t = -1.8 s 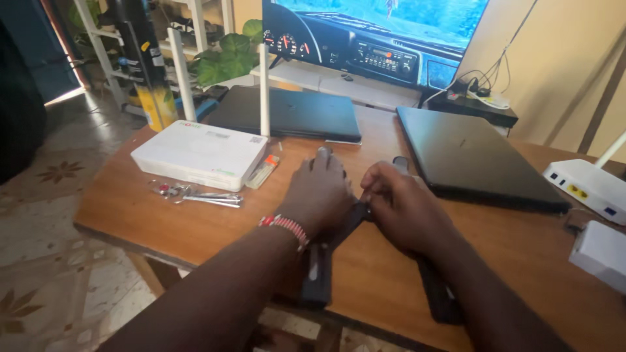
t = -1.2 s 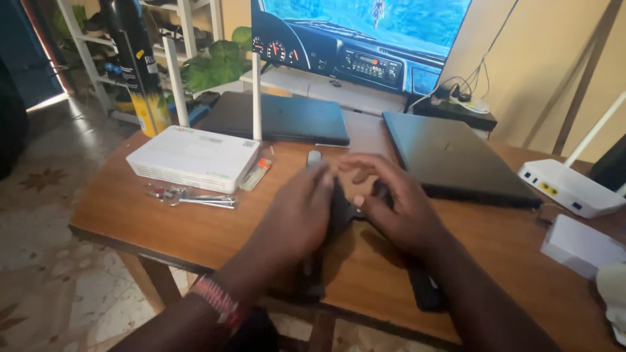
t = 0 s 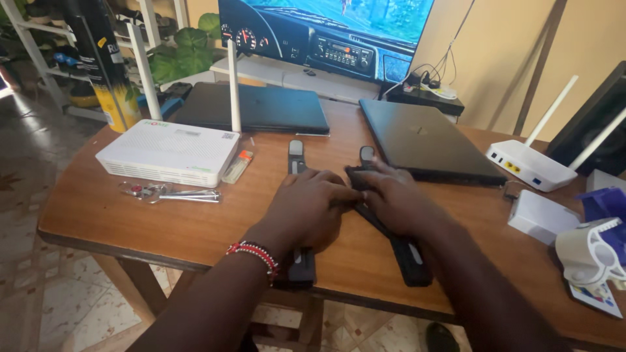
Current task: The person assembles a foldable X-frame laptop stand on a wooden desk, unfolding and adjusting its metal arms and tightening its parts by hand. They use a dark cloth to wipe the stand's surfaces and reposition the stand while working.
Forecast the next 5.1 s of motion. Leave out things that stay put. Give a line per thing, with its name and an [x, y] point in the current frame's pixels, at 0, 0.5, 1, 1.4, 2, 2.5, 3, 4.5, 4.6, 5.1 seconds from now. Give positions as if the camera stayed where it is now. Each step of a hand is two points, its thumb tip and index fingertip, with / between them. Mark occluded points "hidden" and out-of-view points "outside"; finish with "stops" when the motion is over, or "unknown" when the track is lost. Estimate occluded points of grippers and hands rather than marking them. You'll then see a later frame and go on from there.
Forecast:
black folding X-frame laptop stand: [348, 198] [349, 202] [337, 198] [336, 194] [336, 191] [334, 190] [337, 192] [336, 200] [335, 197] [330, 196]
dark wiping cloth: [360, 178] [370, 196] [388, 207] [392, 223] [395, 223] [389, 220] [383, 217] [316, 182] [320, 187] [341, 186]
left hand: [346, 205]/[359, 199] [341, 210]/[357, 203] [333, 206]/[346, 202] [334, 203]/[345, 197] [333, 197]/[345, 191] [334, 199]/[343, 184] [329, 198]/[341, 186] [314, 197]/[312, 181] [314, 196]/[308, 172] [314, 222]/[302, 180]
right hand: [358, 193]/[352, 169] [375, 208]/[369, 185] [392, 195]/[383, 177] [390, 226]/[374, 199] [378, 235]/[386, 223] [347, 187]/[349, 162] [383, 252]/[382, 205] [314, 191]/[316, 168] [325, 196]/[326, 177] [339, 158]/[336, 151]

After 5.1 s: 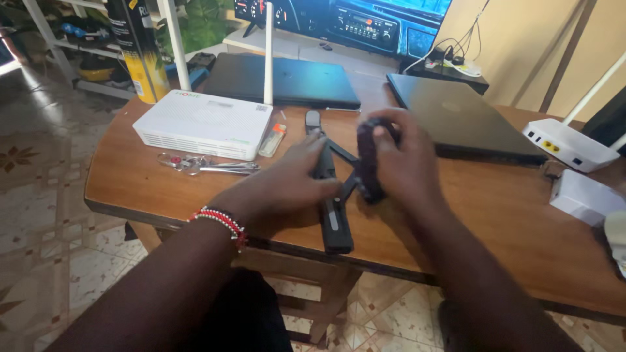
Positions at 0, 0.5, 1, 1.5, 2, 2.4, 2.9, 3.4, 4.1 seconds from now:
dark wiping cloth: [370, 161] [351, 206] [340, 142] [410, 160] [401, 198] [380, 149] [378, 169] [396, 204] [394, 198]
left hand: [341, 197]/[328, 155] [327, 195]/[323, 183] [331, 143]/[342, 163] [341, 181]/[334, 141] [361, 172]/[365, 161] [360, 171]/[360, 159] [361, 173]/[359, 160] [355, 169]/[355, 163] [356, 168]/[351, 157]
right hand: [371, 132]/[366, 125] [353, 211]/[335, 194] [328, 156]/[326, 152] [407, 167]/[409, 155] [389, 209]/[382, 196] [372, 167]/[372, 138] [368, 177]/[377, 136] [400, 226]/[388, 183] [399, 218]/[387, 183]

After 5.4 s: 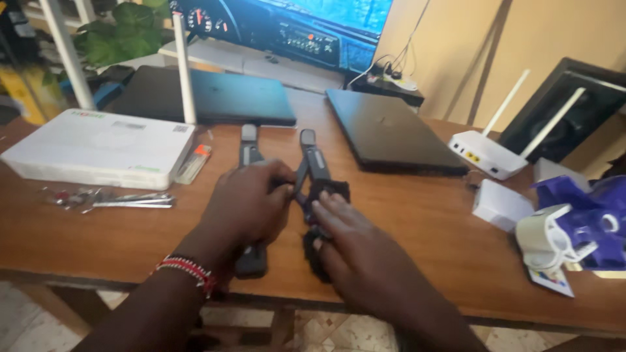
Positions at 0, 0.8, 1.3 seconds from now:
dark wiping cloth: [326, 220] [312, 175] [324, 208]
left hand: [290, 188]/[289, 179] [280, 189]/[290, 173] [276, 184]/[284, 163]
right hand: [325, 243]/[322, 204] [308, 187]/[306, 157] [319, 218]/[317, 183]

